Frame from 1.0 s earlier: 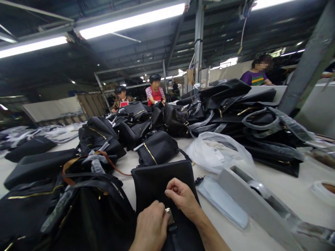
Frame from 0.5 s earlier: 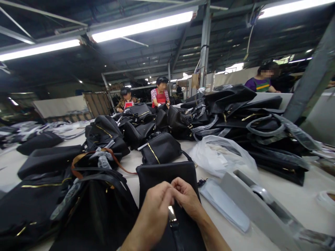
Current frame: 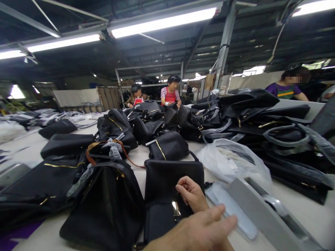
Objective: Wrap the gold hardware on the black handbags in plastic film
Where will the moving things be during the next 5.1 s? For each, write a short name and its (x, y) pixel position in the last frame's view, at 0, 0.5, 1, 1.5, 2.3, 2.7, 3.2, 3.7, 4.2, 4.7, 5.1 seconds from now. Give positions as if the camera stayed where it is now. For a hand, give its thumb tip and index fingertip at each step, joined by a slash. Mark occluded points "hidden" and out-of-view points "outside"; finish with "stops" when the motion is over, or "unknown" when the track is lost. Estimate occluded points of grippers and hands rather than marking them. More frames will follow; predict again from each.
black flap handbag with gold buckle: (174, 208) (174, 212) (174, 218) (177, 216) stops
left hand: outside/(229, 212) (140, 217)/(144, 229) (159, 201)/(164, 196) (171, 220)/(172, 211) (176, 206)/(175, 204) (177, 218)/(172, 206) (176, 217)/(174, 206) (183, 223)/(175, 205) (175, 212)/(174, 207) stops
right hand: (175, 185)/(179, 189) (172, 190)/(171, 187) outside (189, 235)/(191, 242) (193, 206)/(193, 211) stops

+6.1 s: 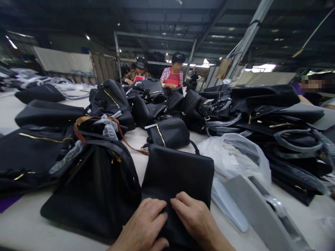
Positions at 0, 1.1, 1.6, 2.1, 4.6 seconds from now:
left hand: (164, 246)/(169, 220) (166, 247)/(167, 224) (166, 245)/(167, 224) (166, 247)/(167, 224) (171, 209)/(170, 204)
right hand: (176, 204)/(171, 208) (175, 202)/(172, 202) (174, 203)/(172, 206) (177, 207)/(170, 211) (182, 195)/(181, 195)

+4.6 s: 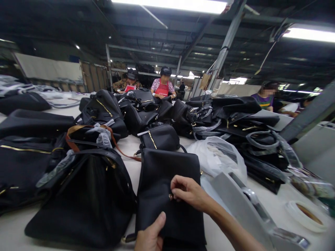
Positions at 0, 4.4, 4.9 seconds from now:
black flap handbag with gold buckle: (170, 202) (163, 212) (165, 210)
left hand: (165, 210)/(164, 205) outside/(136, 238) outside

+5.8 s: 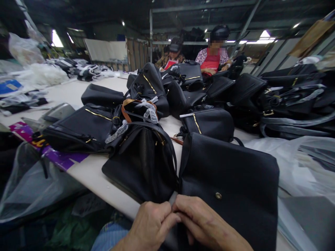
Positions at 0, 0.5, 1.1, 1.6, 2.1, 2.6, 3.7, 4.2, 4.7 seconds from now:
black flap handbag with gold buckle: (222, 199) (227, 199) (228, 198) (226, 196) (226, 195) (226, 195) (228, 197) (229, 199) (230, 201)
left hand: (177, 215)/(165, 228) (181, 215)/(175, 233) (174, 199)/(174, 242) (175, 205)/(167, 238) (176, 216)/(175, 241) (181, 213)/(169, 240) (175, 221)/(170, 239) (182, 217)/(173, 237) (181, 213)/(177, 235)
right hand: (177, 213)/(178, 224) (182, 217)/(186, 225) (181, 220)/(181, 227) (181, 222)/(178, 232) (181, 217)/(176, 225) (180, 217)/(178, 228) (181, 217)/(179, 231) (181, 216)/(181, 229) (182, 212)/(187, 230)

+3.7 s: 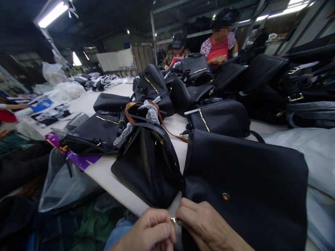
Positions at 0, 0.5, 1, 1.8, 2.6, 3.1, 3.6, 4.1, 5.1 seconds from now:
black flap handbag with gold buckle: (236, 199) (236, 201) (238, 204) (239, 204) (239, 204) (238, 201) (237, 200) (239, 204) (243, 203)
left hand: (174, 221)/(171, 239) (184, 218)/(174, 237) (181, 213)/(179, 236) (186, 221)/(178, 233) (185, 236)/(171, 231) (177, 211)/(170, 229) (178, 218)/(176, 234) (170, 224)/(163, 245) (208, 186)/(194, 196)
right hand: (183, 218)/(181, 232) (180, 216)/(182, 230) (183, 213)/(189, 231) (191, 220)/(196, 232) (188, 216)/(188, 233) (183, 216)/(178, 221) (184, 216)/(183, 227) (181, 214)/(178, 221) outside

